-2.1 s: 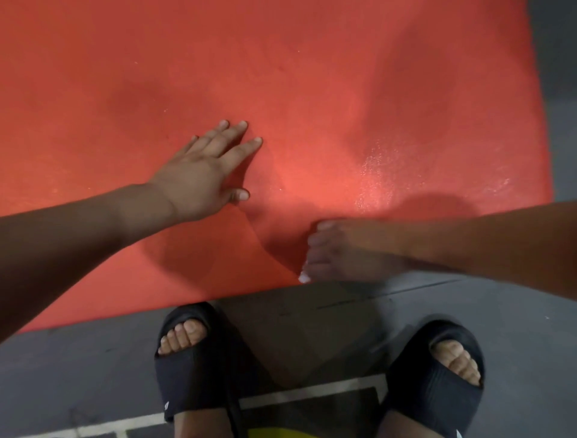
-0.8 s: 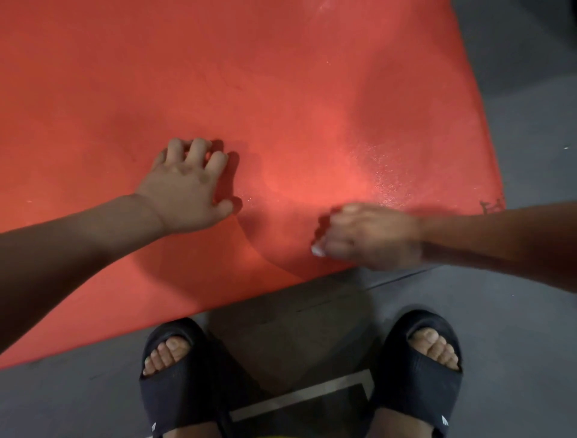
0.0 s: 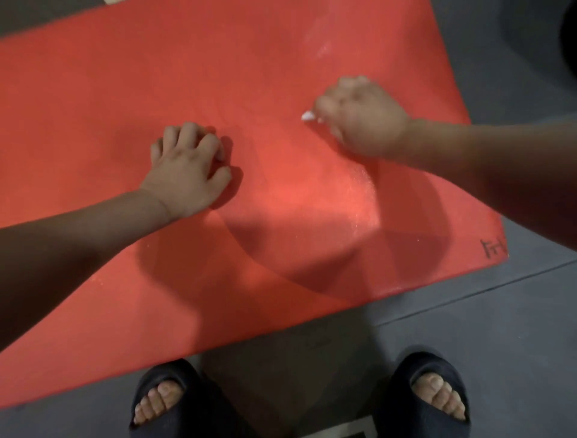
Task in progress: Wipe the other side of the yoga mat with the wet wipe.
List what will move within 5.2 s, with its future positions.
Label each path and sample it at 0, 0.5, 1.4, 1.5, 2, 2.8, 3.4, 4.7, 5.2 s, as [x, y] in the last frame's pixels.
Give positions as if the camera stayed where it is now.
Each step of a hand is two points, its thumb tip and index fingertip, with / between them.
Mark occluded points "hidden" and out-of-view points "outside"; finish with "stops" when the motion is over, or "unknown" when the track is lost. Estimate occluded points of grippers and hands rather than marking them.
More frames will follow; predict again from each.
white wet wipe: [308, 116] [279, 115] [251, 137] [253, 153] [248, 142] [289, 98] [285, 38] outside outside
left hand: [229, 172]/[217, 161] [225, 96]/[221, 76] [212, 94]/[213, 69] [210, 94]/[213, 70] [202, 91]/[206, 67] [231, 38]/[207, 52] [225, 42]/[214, 26] [223, 46]/[214, 28] [223, 45]/[213, 16]
right hand: [317, 121]/[321, 116] [291, 114]/[295, 115] [263, 131]/[260, 136] [260, 147]/[259, 149] [260, 140]/[258, 143] [305, 99]/[298, 100] [300, 45]/[298, 44] outside outside

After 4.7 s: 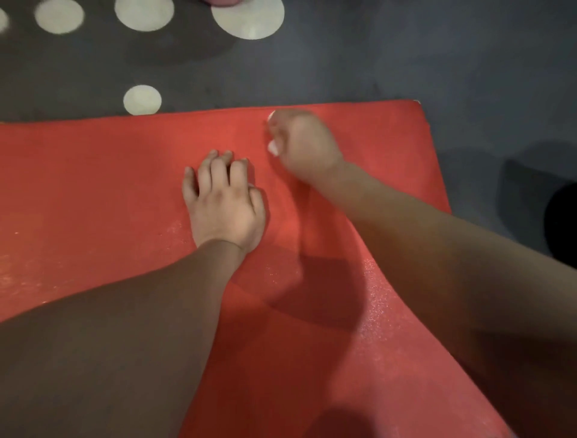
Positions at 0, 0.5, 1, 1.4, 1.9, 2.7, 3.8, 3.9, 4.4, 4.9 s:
white wet wipe: [273, 146] [319, 140] [312, 139] [251, 141] [256, 173] [318, 128] [262, 112] [192, 120] [221, 115] [192, 231]
left hand: [247, 189]/[239, 166] [246, 188]/[240, 155] [181, 201]/[172, 163] [174, 211]/[160, 171] [178, 214]/[164, 170] [178, 209]/[164, 167] [175, 206]/[165, 168] [174, 206]/[165, 168] [166, 207]/[159, 169] [159, 208]/[165, 177]
right hand: [277, 145]/[277, 140] [324, 137]/[331, 131] [320, 148]/[320, 135] [260, 153]/[260, 151] [267, 186]/[265, 175] [322, 129]/[326, 126] [270, 114]/[267, 111] [204, 126]/[196, 128] [236, 126]/[228, 130] [204, 236]/[210, 234]

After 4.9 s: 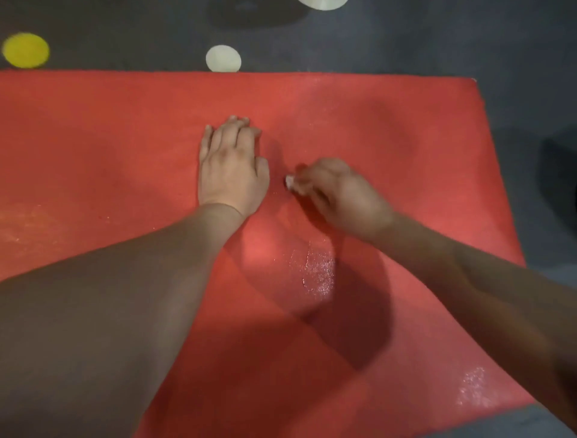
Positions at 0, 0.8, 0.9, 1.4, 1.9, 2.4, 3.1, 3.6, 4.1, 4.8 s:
white wet wipe: [289, 182] [329, 108] [313, 107] [284, 82] [275, 81] [273, 67] [242, 179] [242, 108] [261, 133] [311, 169]
left hand: [255, 160]/[254, 134] [215, 191]/[197, 151] [213, 189]/[194, 149] [205, 190]/[192, 151] [205, 190]/[193, 152] [204, 189]/[193, 151] [200, 188]/[192, 151] [201, 187]/[192, 152] stops
right hand: [305, 185]/[301, 186] [329, 101]/[333, 117] [316, 105]/[319, 124] [286, 76]/[288, 90] [276, 77]/[280, 90] [280, 61]/[281, 82] [246, 171]/[243, 176] [251, 110]/[247, 113] [263, 133]/[267, 130] [316, 166]/[315, 167]

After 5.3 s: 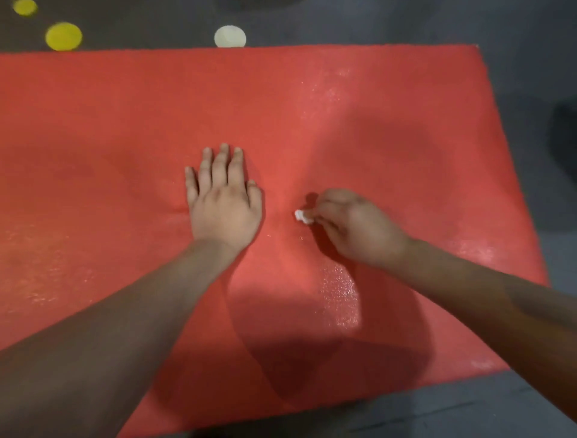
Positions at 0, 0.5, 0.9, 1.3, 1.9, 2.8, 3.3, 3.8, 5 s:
white wet wipe: [303, 217] [326, 154] [315, 195] [262, 243] [298, 292] [365, 187] [405, 203] [417, 231] [336, 367]
left hand: [250, 183]/[233, 149] [250, 187]/[236, 153] [249, 189]/[236, 157] [247, 190]/[235, 157] [246, 192]/[235, 160] [282, 224]/[269, 187] [282, 227]/[270, 189] stops
right hand: [311, 213]/[309, 220] [334, 152]/[339, 166] [315, 193]/[321, 188] [270, 246]/[274, 251] [308, 292]/[303, 286] [378, 185]/[379, 195] [417, 204]/[415, 214] [432, 232]/[431, 240] [345, 363]/[338, 354]

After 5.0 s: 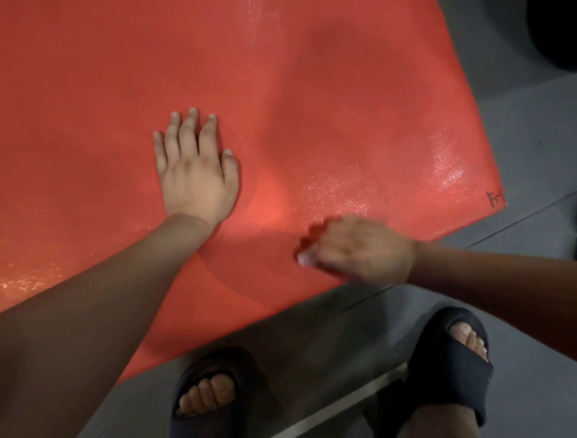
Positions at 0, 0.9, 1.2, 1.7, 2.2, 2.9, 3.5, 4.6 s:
white wet wipe: [306, 259] [275, 293] [247, 161] [230, 147] [223, 137] [182, 181] [181, 146] [247, 323]
left hand: [224, 151]/[204, 115] [210, 161]/[202, 123] [156, 172]/[144, 135] [148, 176]/[137, 139] [145, 180]/[136, 143] [139, 182]/[134, 146] [120, 186]/[120, 152] [118, 189]/[115, 153]
right hand: [312, 252]/[306, 249] [287, 287]/[272, 286] [256, 158]/[257, 156] [239, 147]/[240, 144] [242, 143]/[233, 137] [198, 184]/[192, 183] [191, 146]/[190, 142] [247, 318]/[246, 317]

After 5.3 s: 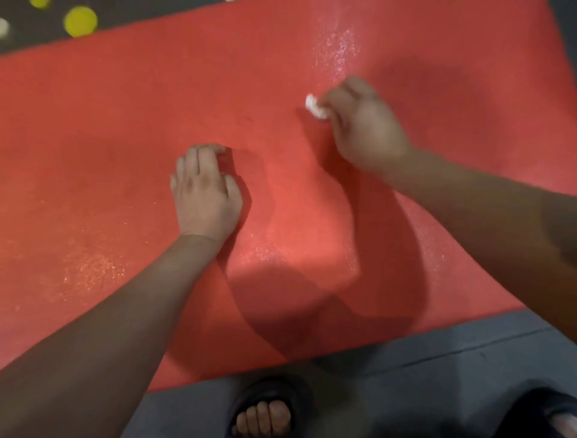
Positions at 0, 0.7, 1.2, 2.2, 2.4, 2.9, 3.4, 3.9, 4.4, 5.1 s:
white wet wipe: [316, 107] [316, 46] [265, 61] [267, 148] outside outside outside outside [214, 53] [236, 79]
left hand: [220, 180]/[219, 155] [209, 128]/[205, 99] [210, 125]/[201, 95] [212, 124]/[200, 93] [218, 124]/[202, 94] stops
right hand: [332, 109]/[325, 108] [329, 43]/[325, 52] [276, 56]/[275, 63] [275, 136]/[267, 146] outside/[272, 3] outside outside/[307, 7] outside [228, 45]/[220, 51] [253, 81]/[240, 80]

